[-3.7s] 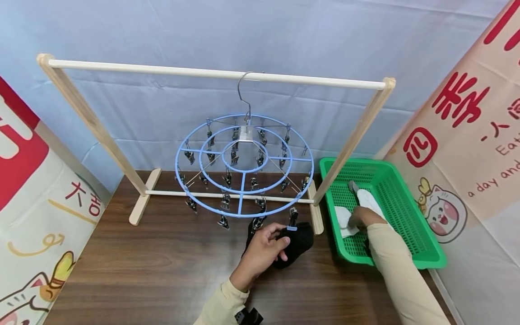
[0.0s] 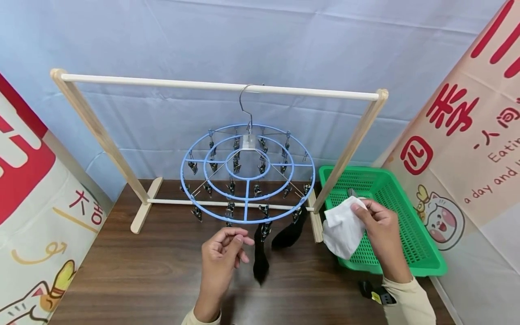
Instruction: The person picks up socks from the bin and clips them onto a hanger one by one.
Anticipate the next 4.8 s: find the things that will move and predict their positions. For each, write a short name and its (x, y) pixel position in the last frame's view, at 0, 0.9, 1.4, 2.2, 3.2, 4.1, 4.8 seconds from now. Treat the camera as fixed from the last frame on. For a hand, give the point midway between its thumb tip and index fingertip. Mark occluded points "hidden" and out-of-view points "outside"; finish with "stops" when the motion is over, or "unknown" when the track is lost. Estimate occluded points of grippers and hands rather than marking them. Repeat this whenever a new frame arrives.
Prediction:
white sock: (344, 228) (321, 251) (304, 258) (287, 264) (276, 265) (269, 277) (266, 274)
left hand: (251, 234) (232, 227) (236, 228) (237, 228) (239, 230) (240, 234) (236, 233)
right hand: (357, 205) (328, 224) (306, 236) (290, 246) (278, 249) (268, 260) (266, 256)

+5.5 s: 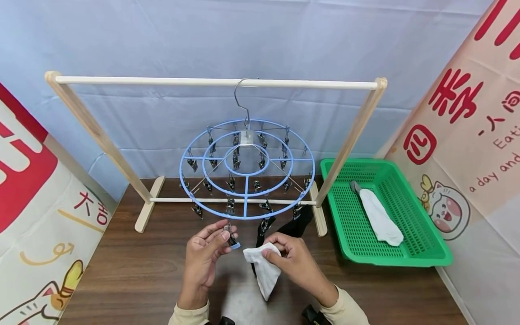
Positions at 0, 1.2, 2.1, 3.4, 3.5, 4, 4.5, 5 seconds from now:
white sock: (264, 267) (263, 267) (259, 264) (273, 261) (274, 260) (282, 256) stops
left hand: (234, 227) (242, 231) (249, 235) (265, 239) (266, 239) (275, 238) stops
right hand: (268, 250) (265, 251) (258, 250) (274, 243) (279, 240) (306, 222) (338, 200) (378, 175)

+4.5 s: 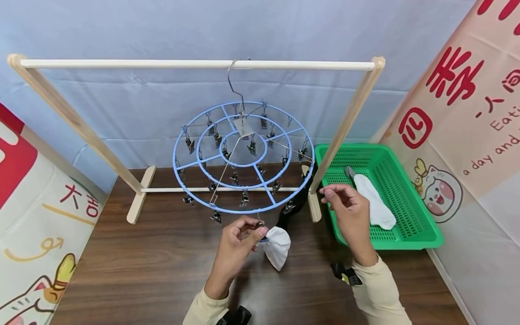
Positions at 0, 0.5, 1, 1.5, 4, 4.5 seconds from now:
white sock: (375, 202) (375, 202) (375, 202) (375, 202) hidden (353, 190)
right hand: (332, 189) (372, 163) (381, 155) (384, 158) unknown

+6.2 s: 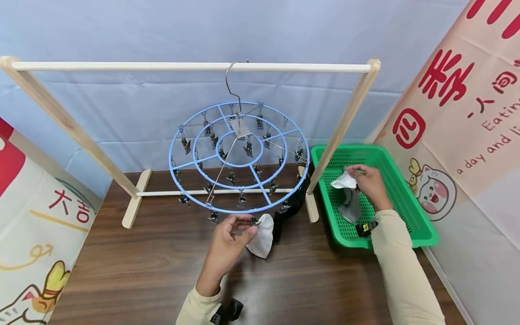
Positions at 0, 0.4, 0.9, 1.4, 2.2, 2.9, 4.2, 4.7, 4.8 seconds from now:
white sock: (344, 181) (334, 179) (334, 182) (343, 181) (343, 189) (347, 195) (325, 233) (303, 234) (298, 237)
left hand: (261, 223) (260, 221) (248, 220) (228, 216) (216, 214) (222, 217) (226, 218) stops
right hand: (353, 169) (347, 172) (345, 180) (353, 174) (356, 176) (355, 175) (325, 204) (304, 220) (299, 225)

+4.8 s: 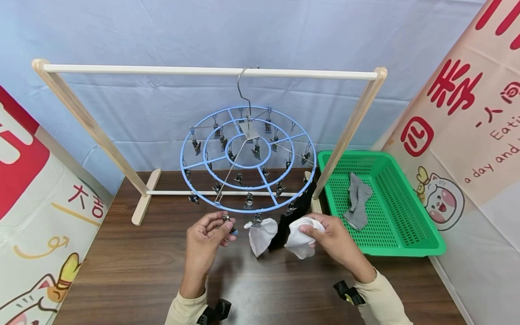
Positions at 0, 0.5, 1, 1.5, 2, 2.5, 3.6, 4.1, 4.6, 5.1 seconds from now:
white sock: (302, 238) (283, 252) (271, 255) (270, 256) (272, 257) (272, 257) (269, 256) (265, 258) stops
left hand: (235, 218) (237, 219) (240, 224) (248, 230) (258, 234) (263, 234) (253, 229) (254, 230) (256, 231) (258, 232)
right hand: (304, 227) (287, 244) (274, 248) (273, 250) (273, 252) (273, 252) (271, 248) (268, 250) (266, 246) (266, 245)

